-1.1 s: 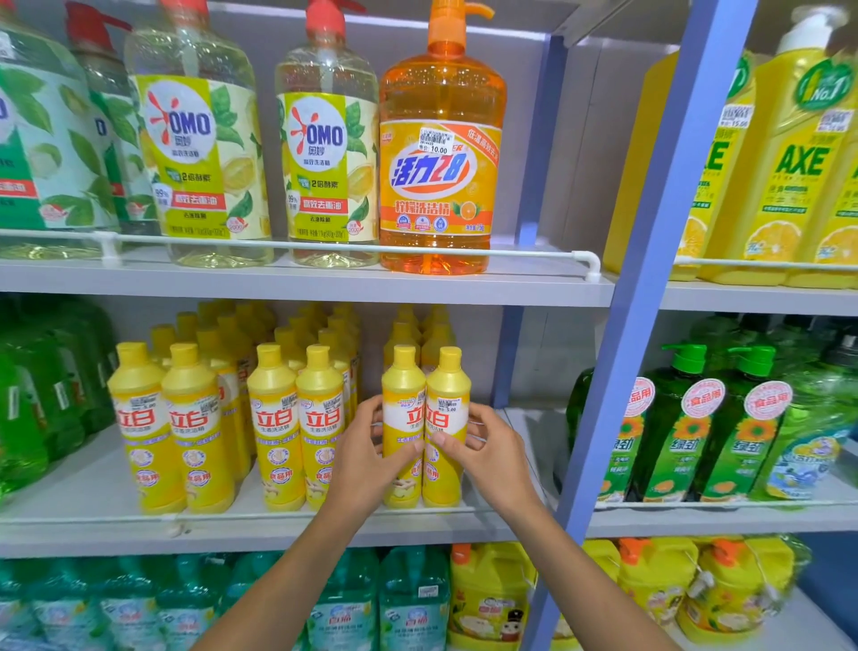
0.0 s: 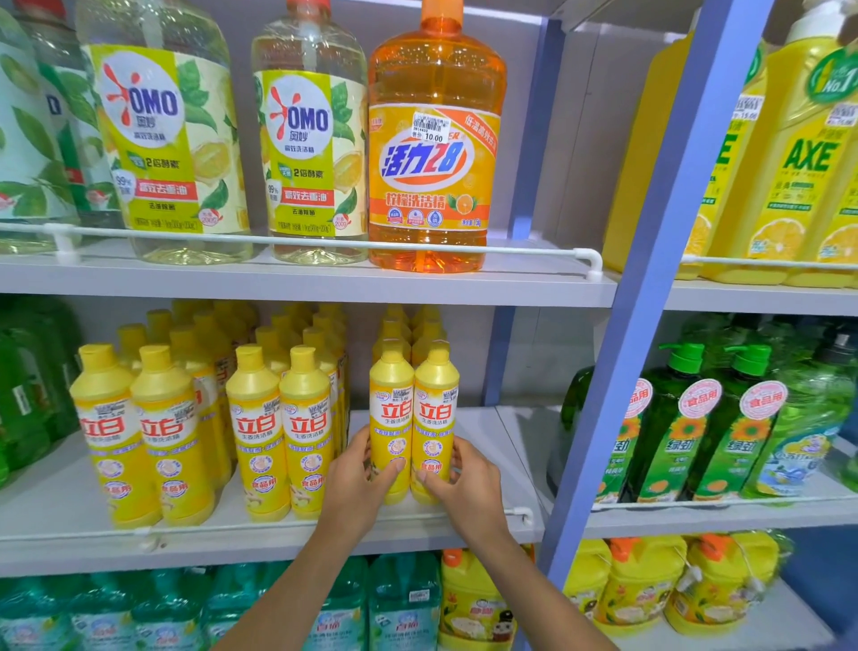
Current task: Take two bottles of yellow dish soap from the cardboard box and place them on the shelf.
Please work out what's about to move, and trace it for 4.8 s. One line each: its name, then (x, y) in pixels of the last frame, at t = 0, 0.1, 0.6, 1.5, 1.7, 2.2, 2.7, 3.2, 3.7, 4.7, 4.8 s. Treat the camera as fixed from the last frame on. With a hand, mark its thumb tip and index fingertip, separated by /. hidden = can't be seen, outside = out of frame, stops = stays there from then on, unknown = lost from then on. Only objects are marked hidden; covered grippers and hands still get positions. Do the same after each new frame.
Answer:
yellow dish soap bottle: (391, 423) (391, 420) (390, 411) stops
yellow dish soap bottle: (434, 421) (434, 419) (433, 411) (432, 406) stops
left hand: (407, 461)/(389, 426) (405, 457)/(388, 424) (405, 448)/(381, 418) (402, 445)/(378, 419) (402, 443)/(380, 419) (404, 443)/(381, 421) (401, 541)/(381, 481) outside outside (99, 395)/(94, 352) (106, 390)/(101, 351)
right hand: (413, 468)/(434, 442) (414, 463)/(433, 438) (410, 452)/(430, 430) (416, 437)/(436, 418) (417, 437)/(437, 419) (415, 443)/(435, 421) (418, 509)/(443, 459) outside/(326, 643) outside/(236, 637) (107, 385)/(160, 350) (118, 382)/(162, 350)

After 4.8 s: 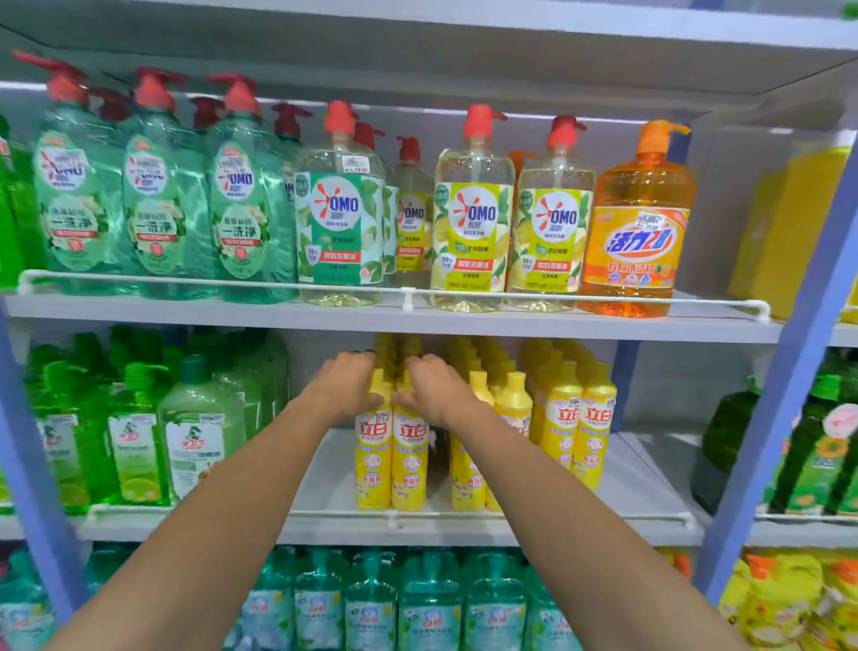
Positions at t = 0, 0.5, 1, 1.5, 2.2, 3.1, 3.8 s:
left hand: (382, 401)/(371, 373) (391, 401)/(376, 377) (390, 403)/(377, 378) (371, 431)/(358, 378) (493, 511)/(458, 448) (480, 412)/(474, 368) (478, 415)/(473, 366)
right hand: (395, 395)/(412, 373) (403, 395)/(410, 367) (401, 395)/(406, 367) (400, 427)/(414, 365) (509, 505)/(514, 433) (511, 399)/(514, 370) (500, 392)/(514, 372)

